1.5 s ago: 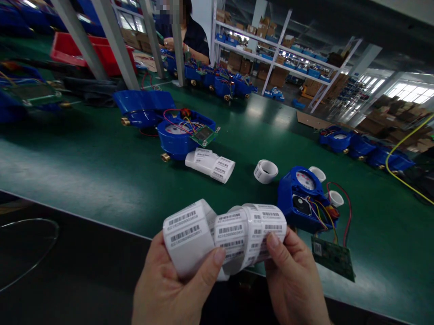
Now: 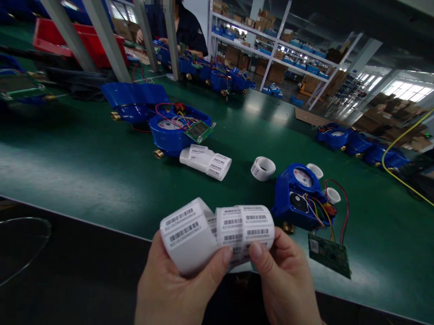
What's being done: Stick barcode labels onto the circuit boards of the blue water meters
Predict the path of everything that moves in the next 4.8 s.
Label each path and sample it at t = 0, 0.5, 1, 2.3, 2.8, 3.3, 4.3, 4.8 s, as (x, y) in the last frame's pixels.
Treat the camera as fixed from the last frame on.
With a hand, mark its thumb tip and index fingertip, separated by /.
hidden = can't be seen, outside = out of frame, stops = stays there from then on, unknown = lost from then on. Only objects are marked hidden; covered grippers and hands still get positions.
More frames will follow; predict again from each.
coiled strip of barcode labels: (217, 235) (220, 233) (219, 235) (221, 234) (216, 235) (217, 229) (221, 245) (227, 260)
left hand: (228, 239)/(196, 219) (225, 243)/(198, 212) (219, 244)/(193, 212) unknown
right hand: (250, 246)/(247, 231) (247, 242)/(250, 223) (261, 232)/(257, 217) (262, 237)/(261, 221) (271, 234)/(270, 218) (267, 221)/(263, 205) (281, 249)/(287, 219) (271, 247)/(307, 224)

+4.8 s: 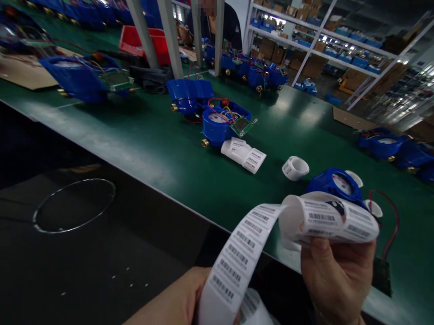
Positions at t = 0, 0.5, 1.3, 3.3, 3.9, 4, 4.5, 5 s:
coiled strip of barcode labels: (268, 235) (248, 240) (258, 208) (275, 198) (273, 199) (272, 202) (273, 203) (275, 197)
right hand: (311, 233)/(353, 219) (268, 221)/(275, 210) (291, 246)/(299, 217) (279, 230)/(292, 212) (277, 235)/(288, 205) (274, 238)/(285, 206) (278, 237)/(296, 206) (278, 227)/(298, 197)

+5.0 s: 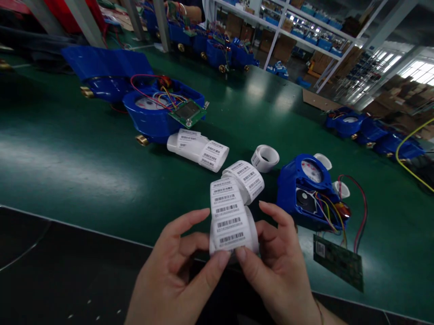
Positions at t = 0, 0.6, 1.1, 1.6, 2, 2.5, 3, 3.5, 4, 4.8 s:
coiled strip of barcode labels: (233, 212) (230, 218) (226, 212) (225, 208) (227, 202) (226, 202) (230, 203) (228, 201) (231, 207) (223, 178)
single barcode label: hidden hidden hidden hidden (228, 235) (227, 251) (227, 250) (228, 246) (235, 255) (262, 277)
left hand: (223, 250)/(201, 216) (215, 226)/(201, 201) (225, 239)/(199, 202) (222, 234)/(195, 200) (233, 250)/(231, 223) (231, 253)/(237, 234) (228, 251)/(234, 233) (227, 248)/(233, 228) (226, 239)/(234, 222) (216, 210)/(235, 206)
right hand: (238, 255)/(260, 210) (241, 269)/(259, 223) (255, 240)/(258, 209) (244, 262)/(255, 223) (247, 264)/(256, 222) (250, 251)/(238, 239) (259, 260)/(243, 244) (256, 262)/(237, 248) (255, 243)/(247, 250) (292, 275)/(280, 287)

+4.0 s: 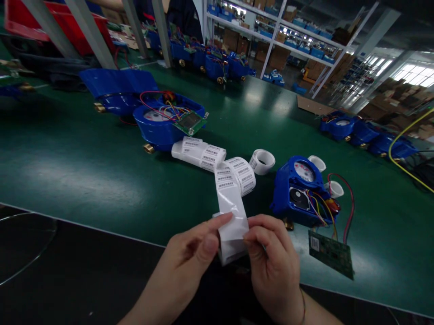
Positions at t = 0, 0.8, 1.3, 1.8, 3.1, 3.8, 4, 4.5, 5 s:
coiled strip of barcode labels: (231, 208) (223, 181) (222, 171) stops
single barcode label: (235, 246) (257, 261) (346, 306) outside outside (399, 235) (399, 236) (396, 237) (400, 241)
green circuit board: (330, 254) (330, 254) (330, 254) (330, 254) (380, 212) (388, 209) (388, 209) (386, 209) (383, 209)
left hand: (226, 232)/(233, 219) (217, 209)/(235, 205) unknown
right hand: (252, 236)/(244, 241) (283, 259)/(272, 270) (379, 319)/(354, 315) (356, 268)/outside outside (415, 236)/(405, 248) (413, 235)/(404, 247) (410, 240)/(406, 249) (425, 247)/(416, 262)

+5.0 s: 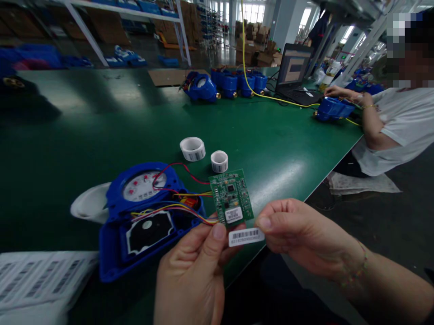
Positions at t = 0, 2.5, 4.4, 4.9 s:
blue water meter: (148, 219) (144, 231) (291, 104) (284, 97)
green circuit board: (231, 198) (160, 223) (298, 129) (291, 122)
blue water meter: (201, 88) (201, 88) (190, 81) (188, 91)
left hand: (230, 220)/(228, 225) (134, 245)/(125, 250) (196, 75)/(194, 82) (185, 80)/(185, 87)
right hand: (260, 229)/(267, 242) (194, 242)/(202, 212) (298, 116)/(297, 117) (294, 108)/(290, 111)

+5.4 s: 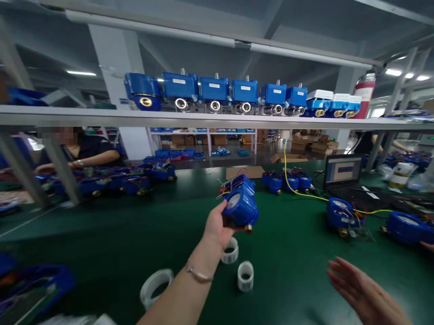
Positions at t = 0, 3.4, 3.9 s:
blue water meter: (240, 204) outside outside
left hand: (228, 199)/(233, 201) outside/(187, 310) (185, 311)/(193, 310)
right hand: (360, 274)/(341, 264) outside/(233, 311) outside/(244, 318)

